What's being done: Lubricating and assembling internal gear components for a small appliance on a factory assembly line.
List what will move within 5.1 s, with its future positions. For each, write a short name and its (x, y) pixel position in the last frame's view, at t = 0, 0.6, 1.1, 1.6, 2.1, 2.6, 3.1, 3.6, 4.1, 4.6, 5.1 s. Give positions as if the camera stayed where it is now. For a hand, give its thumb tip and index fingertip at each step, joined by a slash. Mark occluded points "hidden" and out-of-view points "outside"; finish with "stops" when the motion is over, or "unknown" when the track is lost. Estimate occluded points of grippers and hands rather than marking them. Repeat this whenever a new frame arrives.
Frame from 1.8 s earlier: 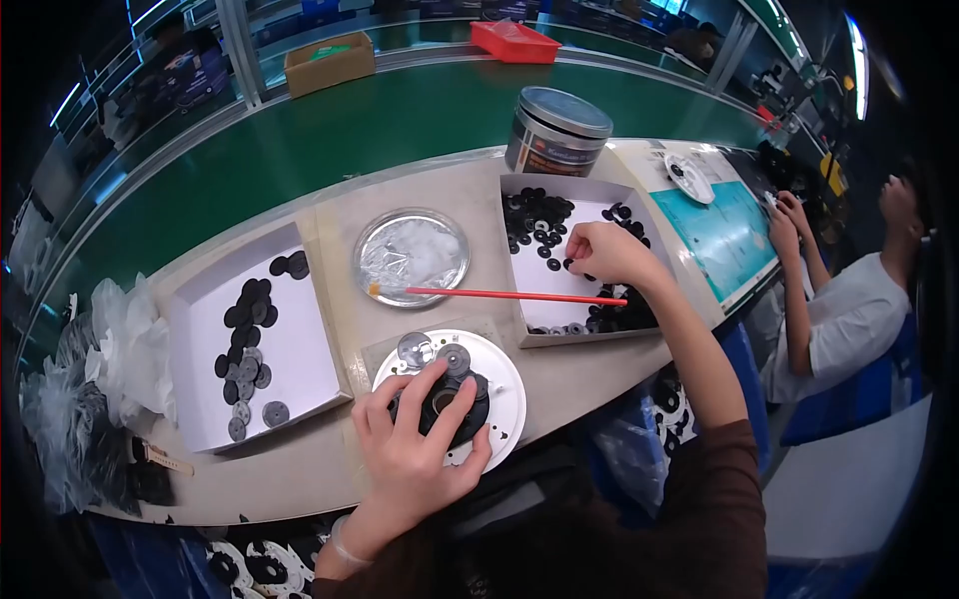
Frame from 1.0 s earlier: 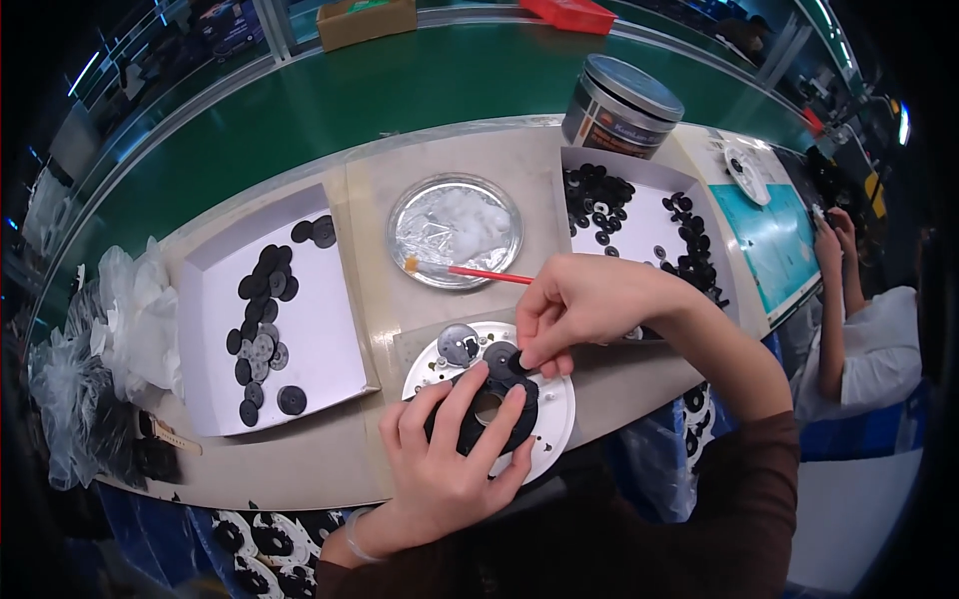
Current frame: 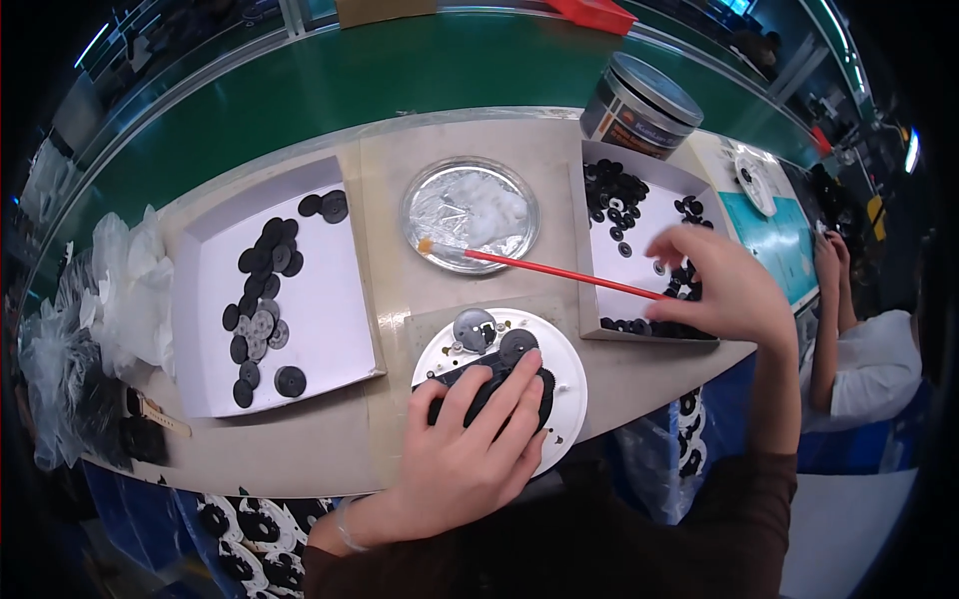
red-handled brush: (551, 271) (582, 195) (667, 217) (675, 240) (702, 259) (708, 414) (735, 386) (719, 375) (726, 349) (596, 234) (583, 261)
left hand: (526, 432)/(533, 386) (523, 431)/(531, 384) (526, 429)/(531, 385) (526, 431)/(533, 384) (519, 432)/(517, 388) (520, 432)/(520, 393) (520, 432)/(520, 393) (515, 434)/(517, 397) (517, 434)/(515, 397) (520, 427)/(518, 390) (531, 437)/(511, 410)
right hand: (653, 304)/(664, 264) (563, 210)/(551, 193) (634, 215)/(629, 209) (630, 239)/(629, 233) (754, 224)/(734, 231) (681, 433)/(689, 420) (722, 397)/(722, 386) (717, 387)/(719, 372) (751, 348)/(731, 345) (660, 228)/(637, 227) (726, 285)/(719, 254)

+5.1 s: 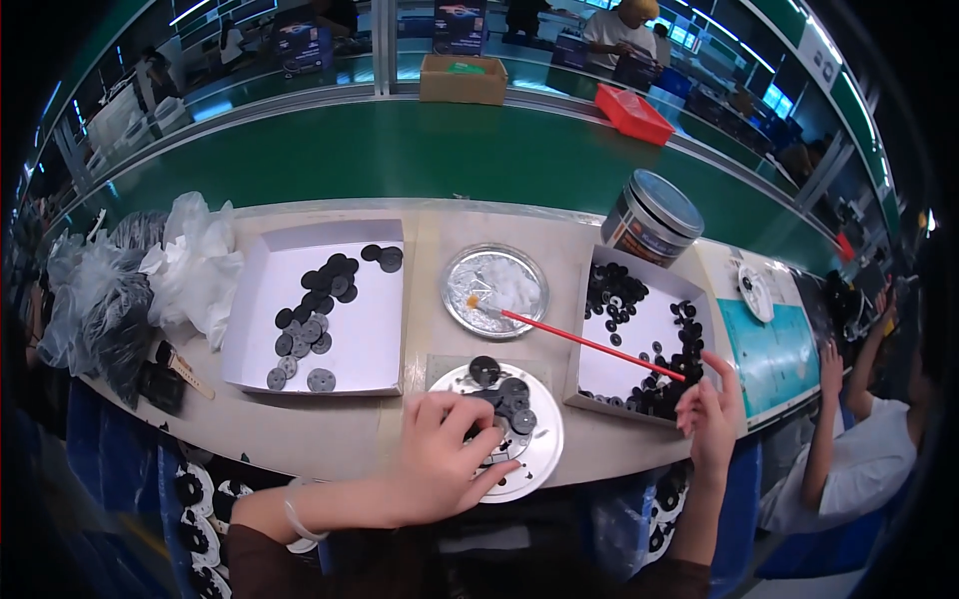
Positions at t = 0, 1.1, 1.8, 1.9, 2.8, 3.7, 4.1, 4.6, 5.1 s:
white round base with black gearbox: (491, 430) (287, 183) stops
white round base with black gearbox: hidden hidden (302, 513) (297, 513) (284, 506) (490, 419) (493, 433) (488, 423) (495, 425)
left hand: (508, 466)/(496, 438) (243, 174)/(248, 135) (281, 506)/(277, 497) (276, 512)/(276, 500) (308, 532)/(280, 510) (495, 463)/(487, 425) (515, 467)/(498, 441) (513, 456)/(497, 437) (526, 458)/(508, 442)
right hand: (704, 376)/(703, 350) (729, 427)/(740, 395) (647, 424)/(637, 409) (647, 423)/(638, 410) (693, 426)/(680, 418) (585, 457)/(579, 443) (560, 422)/(557, 393) (559, 425)/(549, 393) (583, 421)/(564, 394)

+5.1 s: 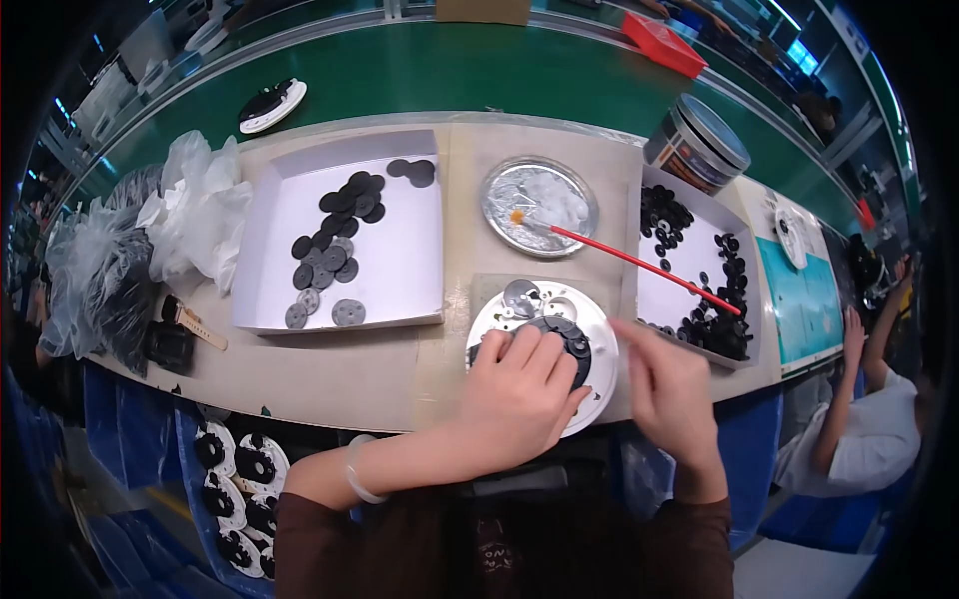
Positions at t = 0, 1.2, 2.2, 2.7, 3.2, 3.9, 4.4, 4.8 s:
large dark gray gear: hidden (520, 260) (550, 315) (550, 315) (553, 313) (554, 314) (548, 315) (545, 313)
small black gear: hidden hidden hidden hidden (734, 268) (605, 326) hidden hidden
left hand: (577, 393)/(560, 375) (568, 390)/(553, 364) (554, 393)/(557, 328) (556, 391)/(552, 331) (552, 391)/(557, 330) (561, 390)/(553, 337) (553, 392)/(551, 346) (550, 389)/(548, 342)
right hand: (637, 352)/(619, 322) (533, 246)/(521, 243) (660, 265)/(667, 288) (725, 299)/(725, 299) (738, 266)/(745, 275) (614, 315)/(617, 339) (700, 276)/(694, 278) (707, 318)/(705, 307)

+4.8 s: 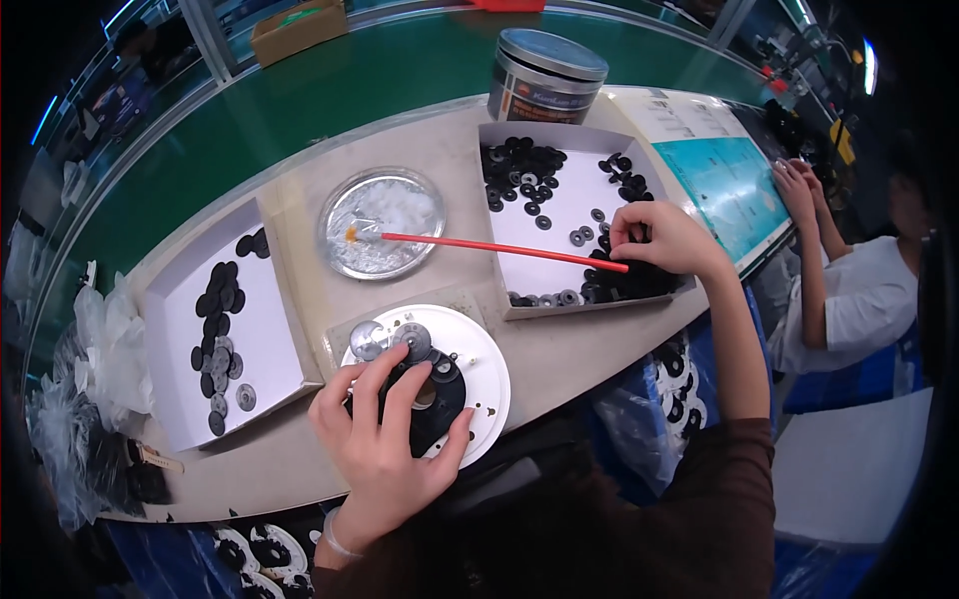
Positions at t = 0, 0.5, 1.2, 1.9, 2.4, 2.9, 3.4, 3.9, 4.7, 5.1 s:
red-handled brush: (489, 247) (489, 247) (489, 247) (489, 247) (489, 247) (489, 247) (489, 247) (489, 247) (494, 245) (467, 165)
black stepped gear: (620, 250) (627, 196) (455, 359) (449, 364) (450, 364) (454, 364) hidden hidden hidden hidden
small black gear: hidden hidden hidden hidden (550, 222) (555, 227) (450, 336) (445, 354) hidden hidden
left hand: (451, 413)/(421, 373) (462, 410)/(429, 371) (460, 416)/(424, 385) (465, 414)/(420, 367) (462, 416)/(447, 369) (460, 418)/(445, 373) (463, 417)/(445, 375) (467, 419)/(448, 378) (469, 420)/(451, 376) (469, 417)/(445, 370)
right hand: (621, 258)/(615, 247) (627, 192)/(630, 192) (456, 342)/(467, 348) (449, 362)/(468, 351) (585, 213)/(586, 203) (556, 232)/(561, 222) (462, 332)/(470, 329) (452, 350)/(466, 344) (607, 281)/(585, 224) (526, 123)/(523, 102)

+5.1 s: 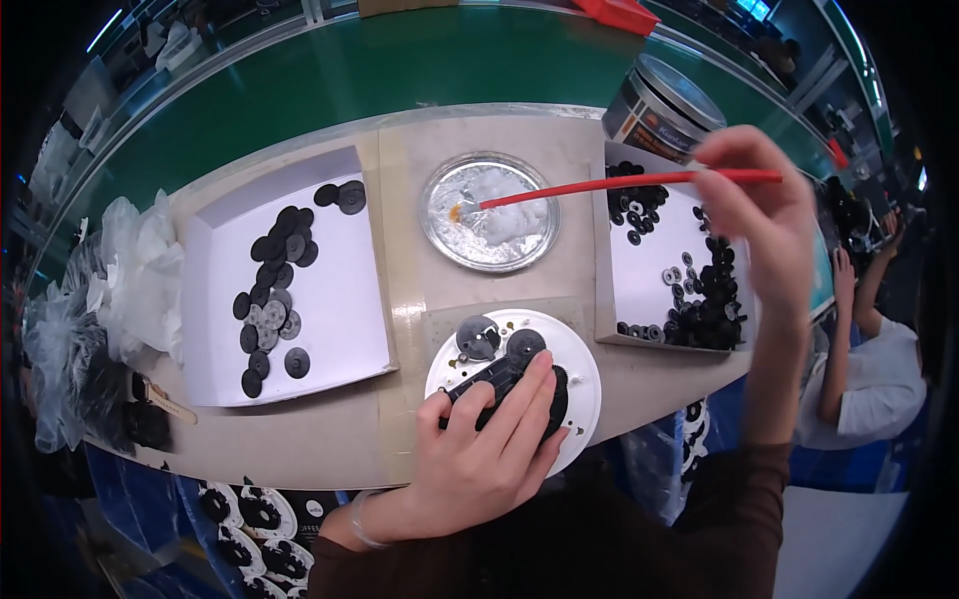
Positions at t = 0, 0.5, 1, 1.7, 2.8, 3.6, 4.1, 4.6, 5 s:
red-handled brush: (614, 183) (676, 375) (607, 432) (659, 426) (737, 395) (715, 423) (723, 387) (714, 336) (723, 358)
left hand: (547, 430)/(543, 382) (546, 430)/(535, 392) (535, 432)/(531, 391) (534, 431)/(529, 390) (536, 431)/(529, 392) (538, 437)/(527, 397) (541, 435)/(524, 410) (534, 440)/(525, 399) (541, 437)/(523, 408)
right hand: (703, 172)/(698, 149) (727, 438)/(730, 413) (632, 484)/(653, 482) (704, 495)/(714, 480) (804, 408)/(779, 376) (723, 462)/(715, 433) (738, 429)/(726, 402) (747, 321)/(728, 328) (762, 350)/(741, 355)

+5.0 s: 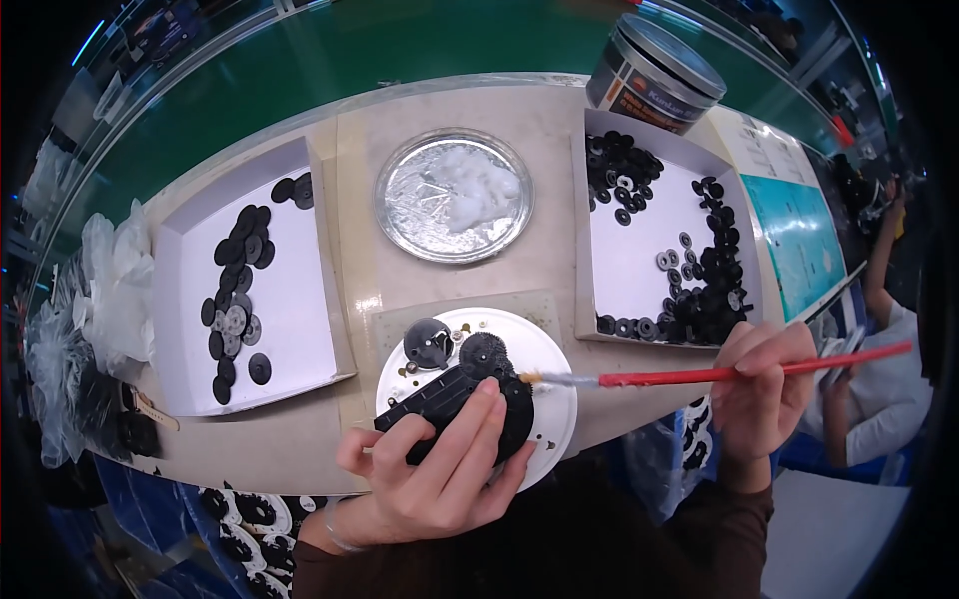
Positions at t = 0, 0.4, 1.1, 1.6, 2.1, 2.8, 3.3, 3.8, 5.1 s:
red-handled brush: (716, 374) (679, 461) (709, 268) (582, 252) stops
white round base with black gearbox: (475, 403) (474, 401) (478, 399) (483, 390) (358, 89) (283, 74) stops
white round base with black gearbox: (261, 512) (261, 512) (261, 512) (261, 512) (261, 512) (261, 512) (261, 512) (261, 512) (432, 463)
left hand: (509, 446)/(486, 415) (506, 444)/(484, 414) (512, 438)/(490, 406) (515, 440)/(492, 422) (347, 88)/(323, 88) (389, 116)/(503, 27) (546, 504)/(593, 473) (260, 500)/(250, 507) (432, 494)/(396, 469)
right hand: (767, 360)/(742, 361) (668, 503)/(678, 472) (699, 260)/(678, 246) (740, 259)/(714, 256) (806, 318)/(806, 291) (804, 327)/(807, 298) outside/(411, 486) (561, 592)/(546, 419) (775, 388)/(769, 364)

